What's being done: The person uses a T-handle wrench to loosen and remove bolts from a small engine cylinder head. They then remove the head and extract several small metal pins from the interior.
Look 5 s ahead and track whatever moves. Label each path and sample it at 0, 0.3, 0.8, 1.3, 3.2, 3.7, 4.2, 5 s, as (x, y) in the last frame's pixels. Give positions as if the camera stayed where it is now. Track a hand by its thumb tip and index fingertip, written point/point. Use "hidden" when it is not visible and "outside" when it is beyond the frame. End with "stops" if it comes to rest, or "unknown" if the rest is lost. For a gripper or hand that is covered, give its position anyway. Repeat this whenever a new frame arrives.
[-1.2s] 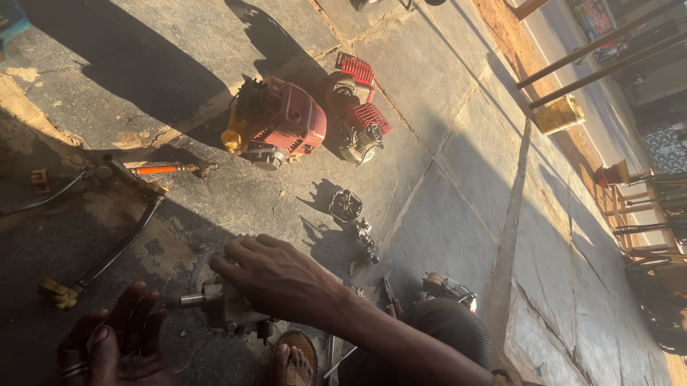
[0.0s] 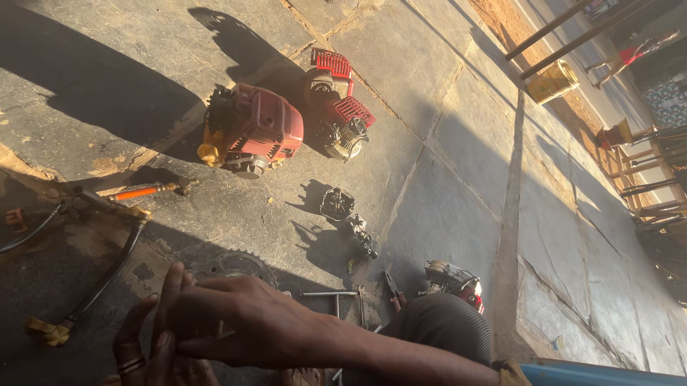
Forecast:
grey metal engine housing with shaft: (213, 327) (230, 324) (233, 321) (238, 314) (212, 278) (224, 280) (239, 283) (211, 303)
left hand: (163, 334)/(152, 304) (173, 336)/(172, 290) (223, 314)/(208, 289) (230, 308)/(214, 282) (224, 300)/(208, 276) unknown
right hand: (183, 352)/(181, 329) (210, 334)/(196, 317) (265, 290)/(249, 286) (272, 289)/(248, 288) (259, 290)/(250, 272) (266, 282)/(257, 259) (258, 303)/(241, 271) (238, 279)/(255, 287)

